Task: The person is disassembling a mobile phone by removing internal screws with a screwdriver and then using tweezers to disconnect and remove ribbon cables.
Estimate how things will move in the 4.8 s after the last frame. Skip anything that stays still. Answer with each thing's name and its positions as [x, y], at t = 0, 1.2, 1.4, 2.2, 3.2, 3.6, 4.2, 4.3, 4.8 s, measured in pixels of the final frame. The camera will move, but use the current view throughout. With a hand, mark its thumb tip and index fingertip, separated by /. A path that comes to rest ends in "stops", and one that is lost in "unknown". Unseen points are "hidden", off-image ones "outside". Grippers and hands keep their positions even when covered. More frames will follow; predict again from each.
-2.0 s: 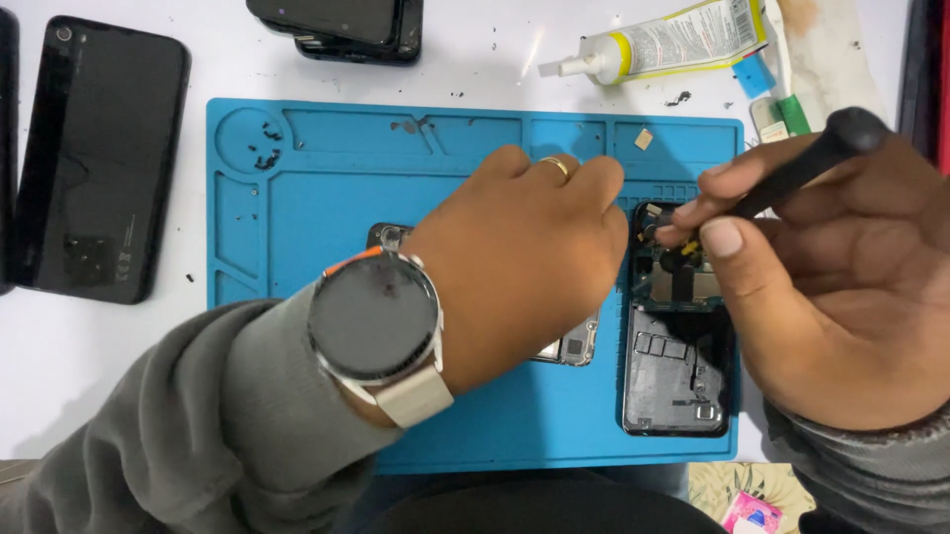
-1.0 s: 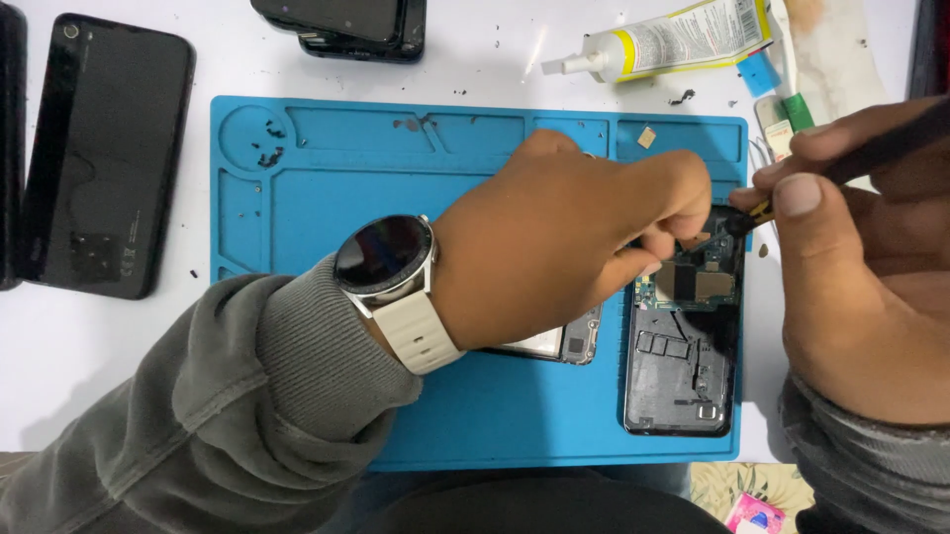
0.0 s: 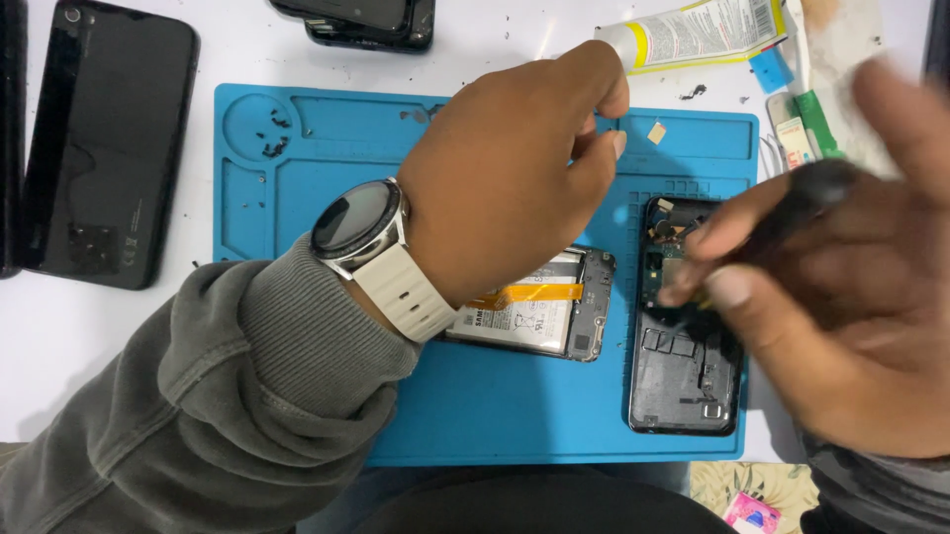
black screwdriver with yellow markings: [772, 230] [670, 346] [668, 357] [614, 352] [700, 317] [657, 410] [822, 289] [815, 281] [788, 273]
opened phone with battery and orange ribbon cable: [527, 304] [527, 304] [527, 304] [527, 304] [527, 304] [546, 306] [567, 300] [566, 294] [565, 287]
black phone back housing holding a circuit board: [687, 319] [687, 319] [687, 319] [687, 319] [687, 319] [694, 289] stops
left hand: [606, 142]/[598, 125] [598, 138]/[580, 133] [599, 138]/[583, 133] [596, 140]/[578, 136] [606, 165]/[590, 153] [510, 377]/[556, 244] [536, 339]/[551, 249] [544, 332]/[558, 237] [549, 336]/[568, 226]
right hand: [723, 272]/[875, 68] [657, 351]/[653, 335] [650, 360]/[650, 351] [647, 348]/[660, 350] [687, 334]/[701, 304] [671, 421]/[676, 405] [843, 317]/[801, 222] [784, 266]/[875, 149] [736, 283]/[844, 168]

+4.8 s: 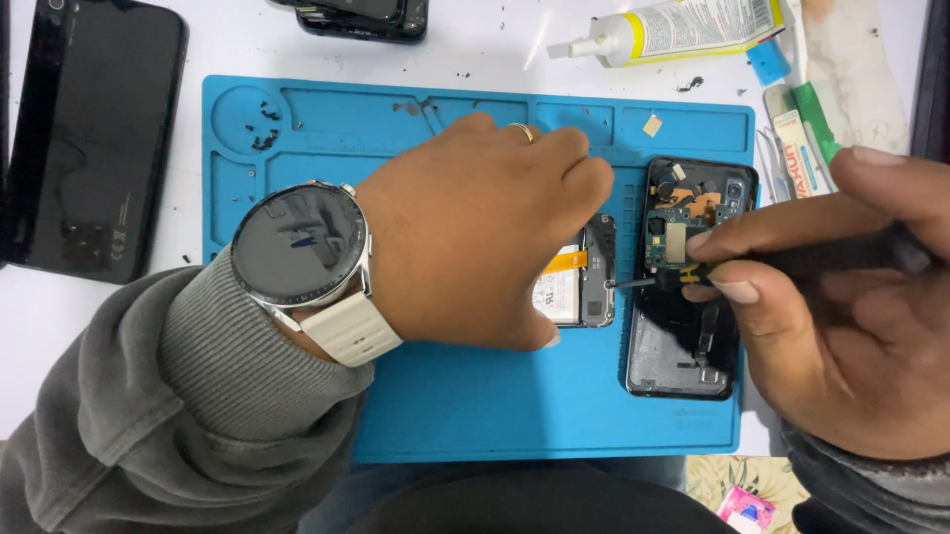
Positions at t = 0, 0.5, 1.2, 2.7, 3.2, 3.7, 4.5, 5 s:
black screwdriver with yellow markings: [787, 261] [777, 287] [756, 322] [765, 300] [758, 306] [788, 267] [785, 253] [777, 258]
right hand: [734, 273]/[844, 153] [733, 305]/[833, 193] [718, 320]/[647, 292] [741, 314]/[690, 283] [703, 319]/[718, 274] [761, 281]/[890, 112] [753, 276]/[899, 111] [743, 286]/[869, 132]

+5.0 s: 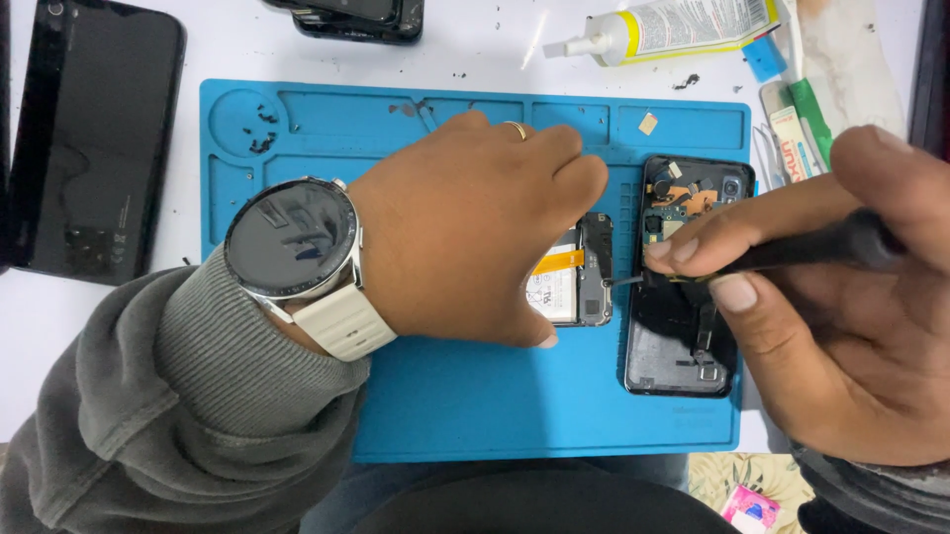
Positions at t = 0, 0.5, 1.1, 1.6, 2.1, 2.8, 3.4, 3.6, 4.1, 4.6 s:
black screwdriver with yellow markings: [772, 255] [761, 292] [784, 247] [617, 284] [585, 284] [676, 267] [810, 284] [766, 307] [700, 359] [696, 354]
opened phone with battery and orange ribbon cable: [558, 280] [556, 280] [555, 281] [552, 292] stops
left hand: [539, 336]/[564, 207] [538, 338]/[565, 212] [539, 339]/[560, 211] [535, 361]/[583, 203] stops
right hand: [739, 283]/[859, 128] [734, 302]/[697, 273] [760, 262]/[904, 86] [621, 310]/[631, 199] [614, 310]/[599, 213] [692, 315]/[687, 161] [765, 294]/[726, 269] [734, 338]/[751, 206] [671, 400]/[677, 383] [735, 394]/[695, 363]

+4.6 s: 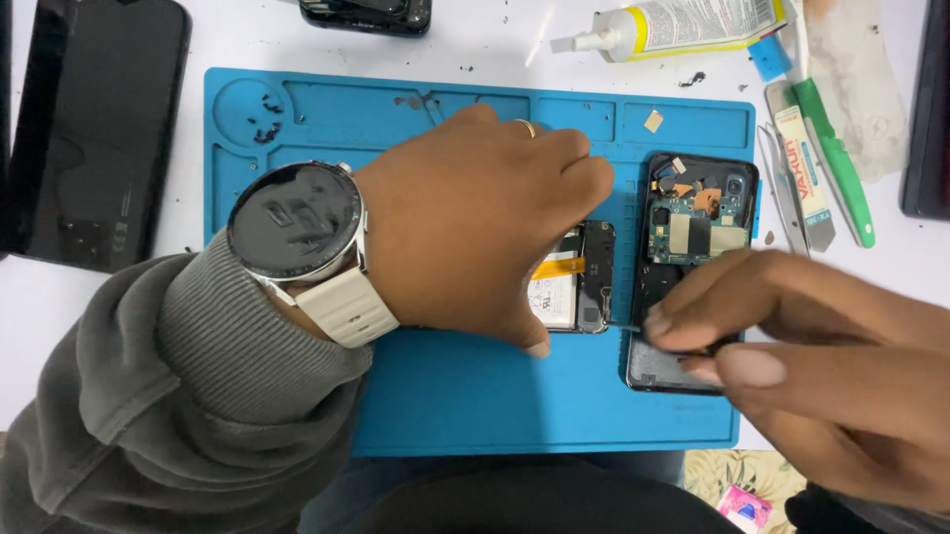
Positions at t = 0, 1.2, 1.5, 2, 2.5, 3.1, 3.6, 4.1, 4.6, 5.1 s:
black screwdriver with yellow markings: [710, 347] [722, 340] [758, 329] [727, 350] [746, 363] [819, 305] [623, 313] [587, 312] [625, 304] [587, 312]
right hand: [747, 388]/[710, 355] [714, 396]/[672, 304] [741, 349]/[790, 247] [713, 402]/[762, 329] [732, 386]/[726, 325] [760, 294]/[733, 316] [620, 332]/[628, 235] [622, 326]/[592, 262] [636, 337]/[631, 230] [624, 325]/[589, 258]

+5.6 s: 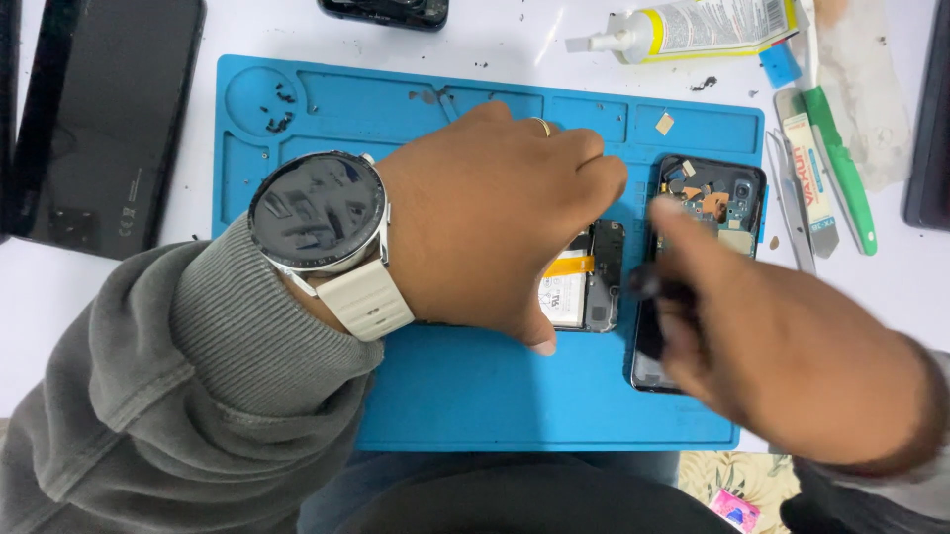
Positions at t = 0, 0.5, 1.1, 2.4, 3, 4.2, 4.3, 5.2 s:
black screwdriver with yellow markings: [663, 288] [812, 245] [783, 277] [747, 320] [752, 331] [754, 329] [761, 311] [752, 323]
left hand: [537, 358]/[565, 215] [538, 356]/[569, 210] [538, 357]/[572, 211] [545, 354]/[571, 211] [543, 356]/[586, 201] [543, 357]/[577, 209] stops
right hand: [681, 343]/[664, 208] [782, 260]/[781, 202] [740, 295]/[848, 145] [692, 327]/[740, 282] [682, 357]/[840, 307] [712, 342]/[774, 308] [734, 319]/[730, 285] [707, 351]/[712, 259]

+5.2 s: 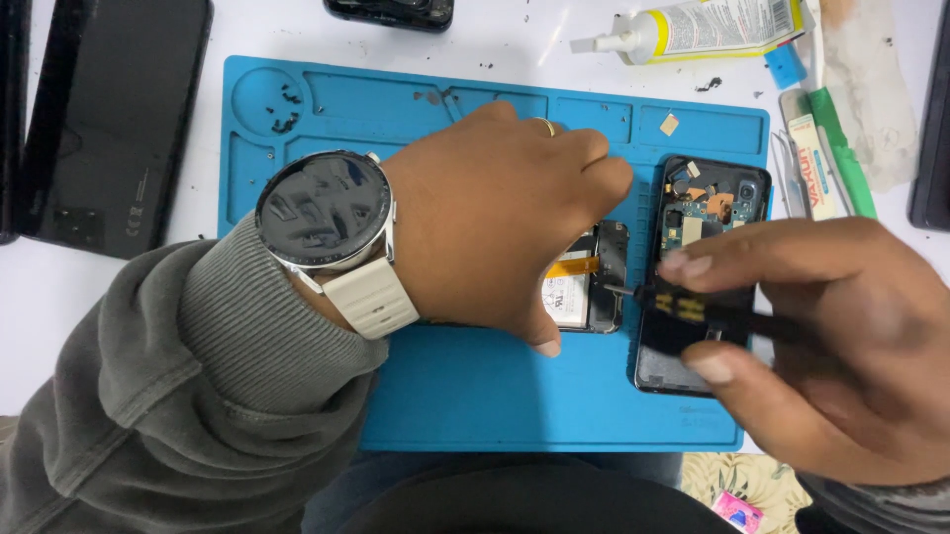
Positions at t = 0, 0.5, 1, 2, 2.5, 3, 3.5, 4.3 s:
black screwdriver with yellow markings: [757, 323] [809, 291] [792, 292] [781, 308] [788, 310] [841, 286] [845, 233] [753, 335]
right hand: [712, 351]/[717, 259] [768, 291]/[718, 273] [757, 312]/[924, 181] [747, 324]/[905, 214] [756, 318]/[878, 194] [821, 288]/[786, 272] [814, 227]/[802, 211] [717, 360]/[810, 267]

